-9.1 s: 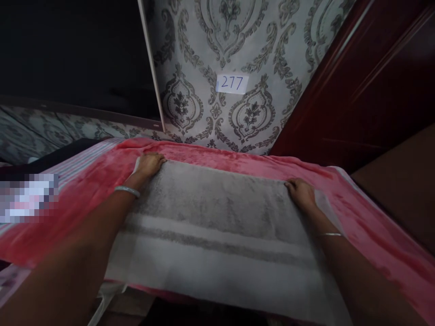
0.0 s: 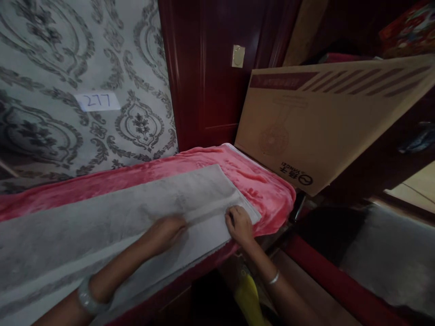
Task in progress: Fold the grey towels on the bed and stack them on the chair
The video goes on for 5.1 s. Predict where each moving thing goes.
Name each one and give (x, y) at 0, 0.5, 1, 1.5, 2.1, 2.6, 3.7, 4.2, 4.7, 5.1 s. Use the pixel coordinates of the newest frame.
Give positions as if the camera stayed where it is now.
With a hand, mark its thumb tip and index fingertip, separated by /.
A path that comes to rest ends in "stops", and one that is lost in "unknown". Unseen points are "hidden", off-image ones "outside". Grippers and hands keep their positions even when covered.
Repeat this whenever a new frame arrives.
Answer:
grey striped towel: (122, 235) (147, 226) (160, 226) (157, 225) (133, 237) (138, 238) (146, 239) stops
left hand: (182, 227)/(182, 235) (204, 171)/(202, 172) (201, 166)/(201, 168) (198, 168)/(197, 171) (130, 190)/(131, 193) (109, 199)/(108, 204) (63, 225)/(64, 214) (41, 231)/(42, 227) (1, 308)/(3, 284) (89, 301)/(93, 296)
right hand: (228, 215)/(226, 217) (229, 216)/(224, 207) (228, 218)/(223, 205) (228, 218)/(223, 205) (228, 194)/(225, 187) (183, 180)/(181, 176) (205, 180)/(205, 174) (208, 179)/(210, 174) unknown

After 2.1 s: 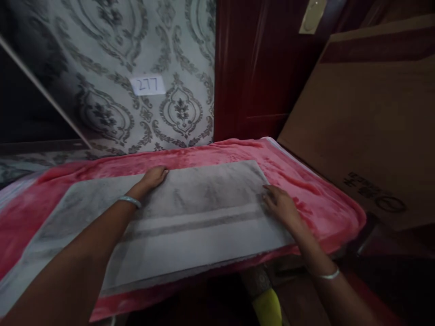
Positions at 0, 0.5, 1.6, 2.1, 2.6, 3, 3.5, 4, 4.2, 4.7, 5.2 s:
grey striped towel: (167, 217) (170, 218) (177, 221) (177, 221) (177, 221) (177, 221) (177, 221) (177, 221) (177, 221) (176, 221) (179, 217)
left hand: (167, 171)/(167, 173) (150, 176)/(148, 180) (117, 189)/(119, 181) (104, 191)/(105, 188) (81, 240)/(82, 224) (130, 260)/(134, 257) (133, 259)/(134, 265) outside outside (129, 295)/(131, 293) (139, 274)/(151, 270)
right hand: (264, 195)/(261, 186) (214, 170)/(213, 164) (238, 174)/(237, 167) (242, 173)/(244, 168) unknown

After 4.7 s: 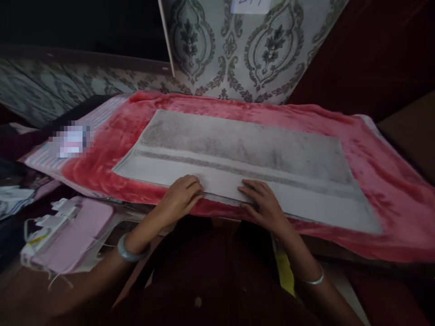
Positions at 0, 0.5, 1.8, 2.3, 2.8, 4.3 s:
grey striped towel: (238, 161) (240, 159) (242, 162) (239, 159) (242, 162) (248, 163)
left hand: (202, 195)/(201, 195) (205, 186)/(213, 188) (211, 189)/(206, 167) (142, 160)/(140, 155) (139, 149)/(136, 150) (155, 149)/(156, 144)
right hand: (242, 200)/(237, 188) (254, 199)/(242, 192) (226, 195)/(220, 179) stops

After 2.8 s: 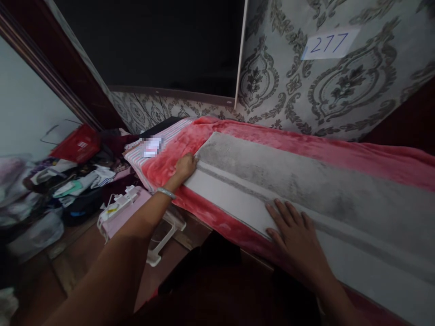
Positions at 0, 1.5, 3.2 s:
grey striped towel: (296, 195) (303, 198) (259, 176)
left hand: (196, 159)/(193, 159) (208, 161)/(209, 157) unknown
right hand: (270, 226)/(267, 203) (268, 223)/(263, 203) outside

